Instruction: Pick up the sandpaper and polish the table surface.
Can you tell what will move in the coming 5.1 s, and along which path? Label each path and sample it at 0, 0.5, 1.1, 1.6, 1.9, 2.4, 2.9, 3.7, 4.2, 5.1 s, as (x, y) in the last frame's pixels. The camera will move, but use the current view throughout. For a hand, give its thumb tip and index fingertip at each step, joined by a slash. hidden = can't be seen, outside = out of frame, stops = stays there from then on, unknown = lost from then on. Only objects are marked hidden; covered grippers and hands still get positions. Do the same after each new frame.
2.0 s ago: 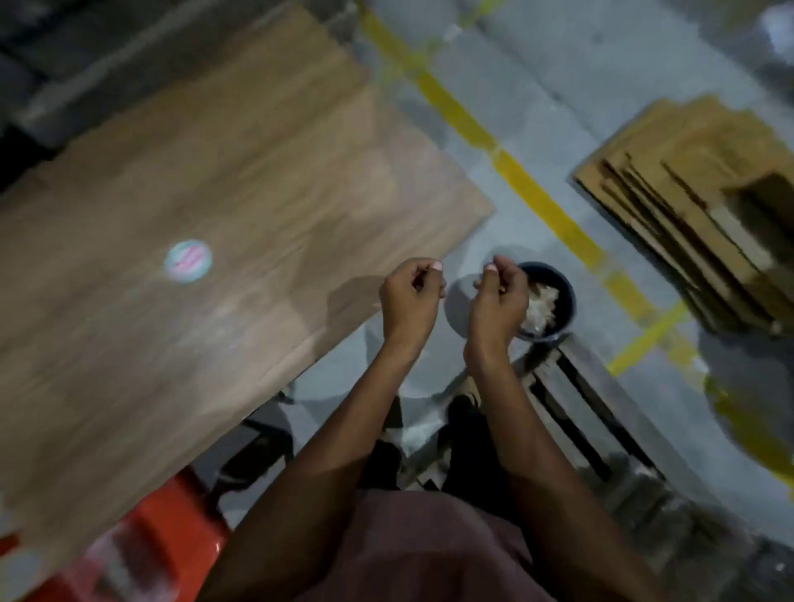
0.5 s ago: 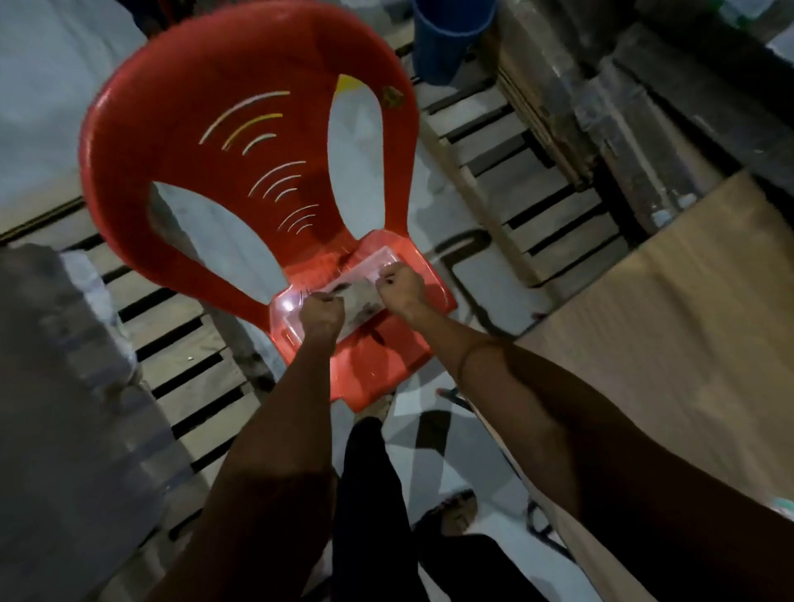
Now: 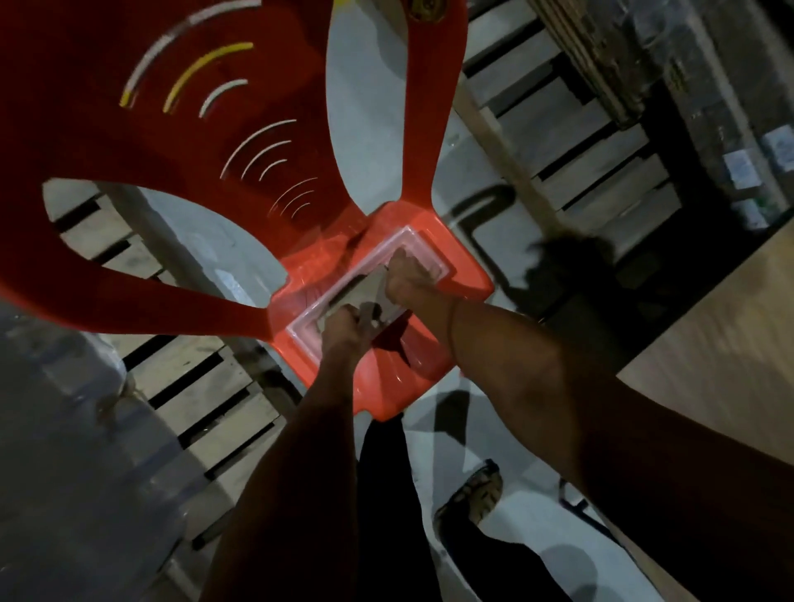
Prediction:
grey-brown sandpaper sheet: (412, 298) (445, 278) outside outside outside outside outside outside outside outside

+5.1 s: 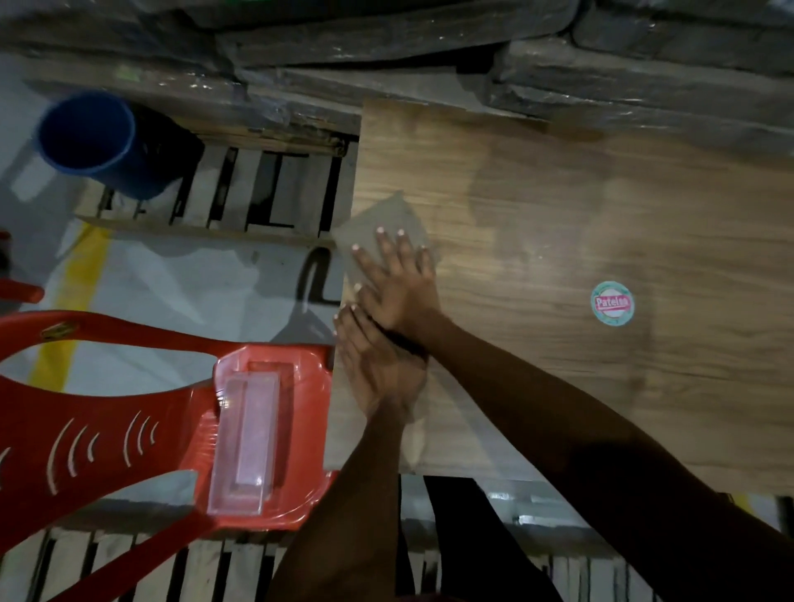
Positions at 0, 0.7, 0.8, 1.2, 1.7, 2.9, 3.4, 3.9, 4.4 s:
grey-brown sandpaper sheet: (385, 243) (450, 251) (474, 248) (390, 284) (382, 317) (528, 412) (553, 414) (536, 349) (532, 287)
left hand: (413, 331)/(353, 307) (419, 352)/(350, 323) (414, 373)/(340, 343) (403, 382)/(336, 363) (365, 405)/(342, 372) (398, 398)/(387, 370) (395, 400)/(390, 374) (410, 339)/(396, 314) (415, 261)/(406, 240)
right hand: (364, 287)/(365, 248) (419, 272)/(431, 236) (440, 265)/(456, 230) (359, 320)/(366, 280) (354, 356)/(359, 313) (493, 422)/(513, 388) (517, 424)/(536, 389) (502, 357)/(524, 328) (491, 289)/(515, 266)

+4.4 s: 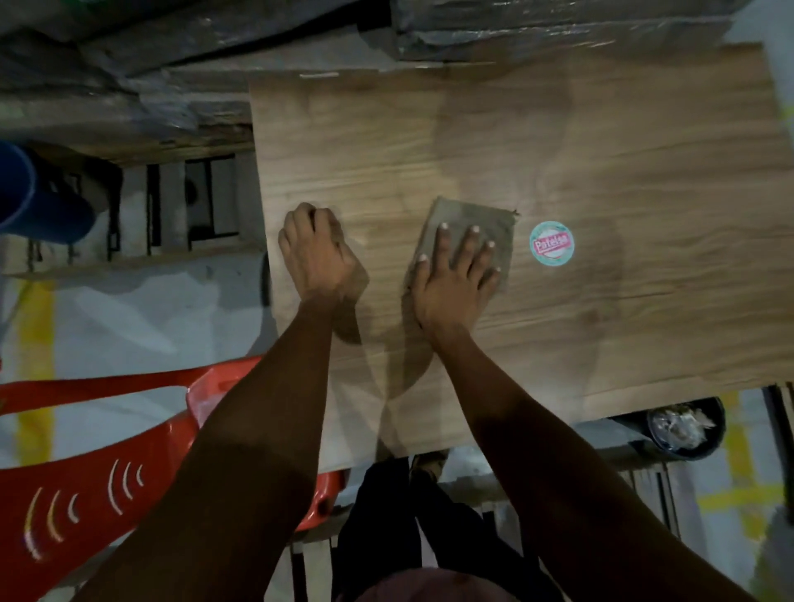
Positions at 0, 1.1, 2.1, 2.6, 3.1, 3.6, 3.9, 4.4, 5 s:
grey-brown sandpaper sheet: (466, 247) (379, 120) (469, 106) (512, 169) (520, 214) (538, 270) (488, 307) (542, 359) (626, 385)
left hand: (339, 249)/(327, 228) (347, 239)/(318, 190) (375, 228)/(338, 192) (372, 229)/(359, 209) (412, 282)/(391, 250) (416, 282)/(396, 257) (431, 286)/(409, 266) (461, 307)/(441, 295) (492, 336)/(460, 305)
right hand: (425, 259)/(446, 229) (361, 146)/(363, 113) (436, 126)/(451, 95) (480, 184)/(497, 155) (488, 228)/(500, 198) (499, 284)/(518, 254) (465, 341)/(468, 302) (511, 388)/(522, 349) (589, 392)/(608, 362)

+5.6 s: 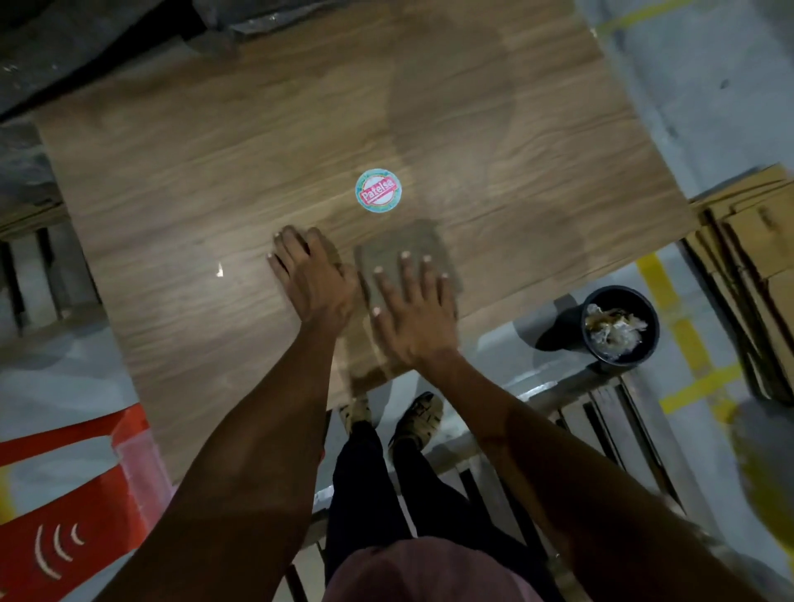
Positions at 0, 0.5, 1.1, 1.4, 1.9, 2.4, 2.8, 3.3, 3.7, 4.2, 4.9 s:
grey-brown sandpaper sheet: (407, 271) (405, 219) (363, 149) (386, 128) (354, 81) (345, 39) (393, 29) (427, 91) (436, 152) (478, 215) (505, 253)
left hand: (341, 270)/(310, 239) (309, 187)/(284, 178) (311, 183)/(286, 174) (305, 185)/(285, 172) (304, 188)/(281, 171) (304, 190)/(283, 173) (304, 189)/(282, 173) (306, 190)/(282, 174) (331, 195)/(321, 181) (365, 212)/(355, 194) (385, 212)/(373, 200)
right hand: (382, 305)/(388, 265) (368, 242)/(387, 207) (331, 183)/(340, 148) (349, 155)/(366, 119) (318, 109)/(333, 74) (312, 65)/(323, 32) (362, 54)/(374, 22) (395, 124)/(408, 89) (414, 188)/(418, 150) (450, 246)/(455, 208) (491, 295)/(492, 252)

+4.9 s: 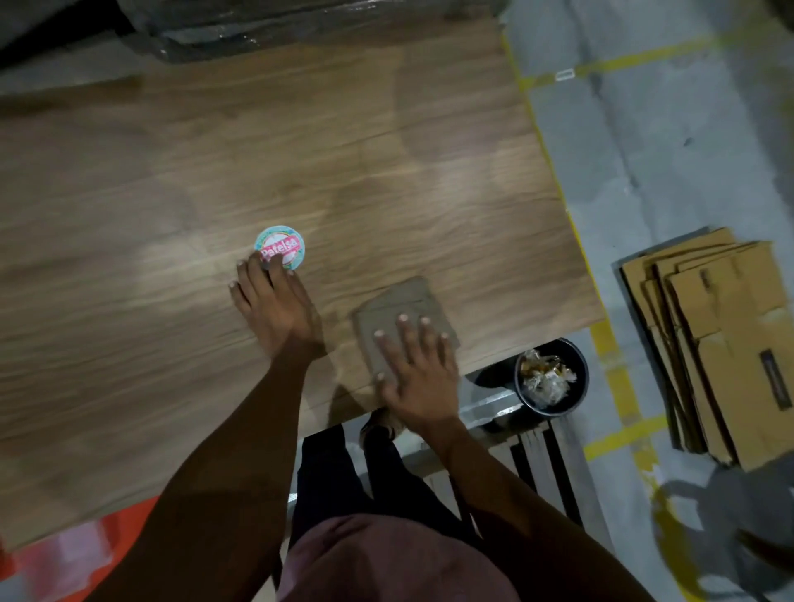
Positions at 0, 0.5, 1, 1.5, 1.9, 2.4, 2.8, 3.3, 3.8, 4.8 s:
grey-brown sandpaper sheet: (404, 328) (368, 302) (344, 222) (378, 164) (355, 126) (324, 84) (325, 68) (382, 57) (394, 57) (436, 150)
left hand: (280, 274)/(270, 259) (284, 278)/(272, 261) (296, 279)/(279, 261) (300, 246)/(283, 217) (302, 204)/(285, 190) (307, 201)/(285, 192) (308, 201)/(286, 191) (316, 221)/(302, 171) (337, 166)/(310, 148) (334, 162)/(306, 146)
right hand: (386, 369)/(391, 325) (349, 350)/(344, 308) (323, 263)/(328, 222) (343, 186)/(362, 151) (326, 158)/(335, 122) (298, 121)/(305, 83) (305, 109)/(304, 72) (358, 92)/(363, 56) (363, 92)/(371, 59) (408, 185)/(419, 149)

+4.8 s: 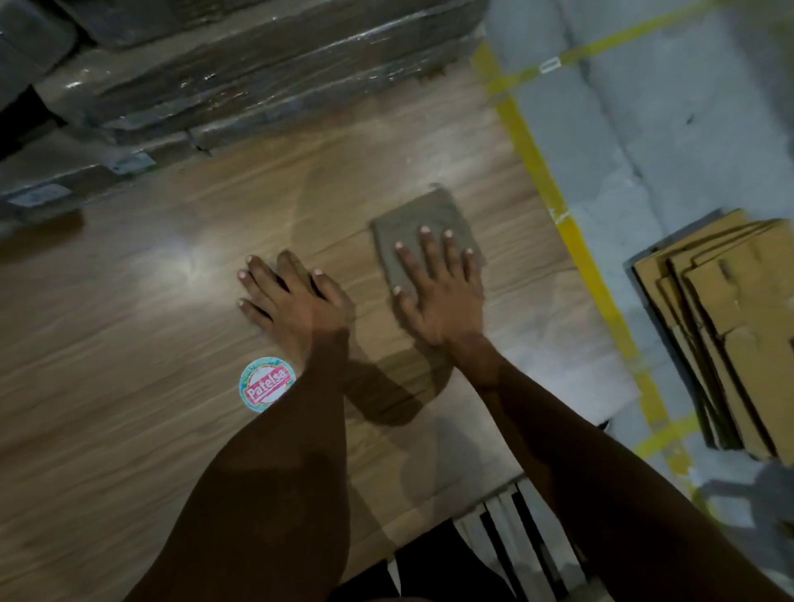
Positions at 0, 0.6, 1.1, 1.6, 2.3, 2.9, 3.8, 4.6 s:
grey-brown sandpaper sheet: (428, 242) (451, 344) (455, 342) (455, 367) (527, 408) (602, 379) (516, 304) (488, 224)
left hand: (314, 276)/(279, 260) (320, 279)/(282, 261) (330, 307)/(304, 282) (374, 360)/(332, 335) (374, 362)/(340, 339) stops
right hand: (402, 286)/(408, 241) (423, 391)/(428, 345) (425, 389)/(431, 340) (435, 417)/(435, 371) (493, 449)/(504, 401) (556, 382)/(591, 357) (475, 333)/(498, 292) (446, 256)/(468, 214)

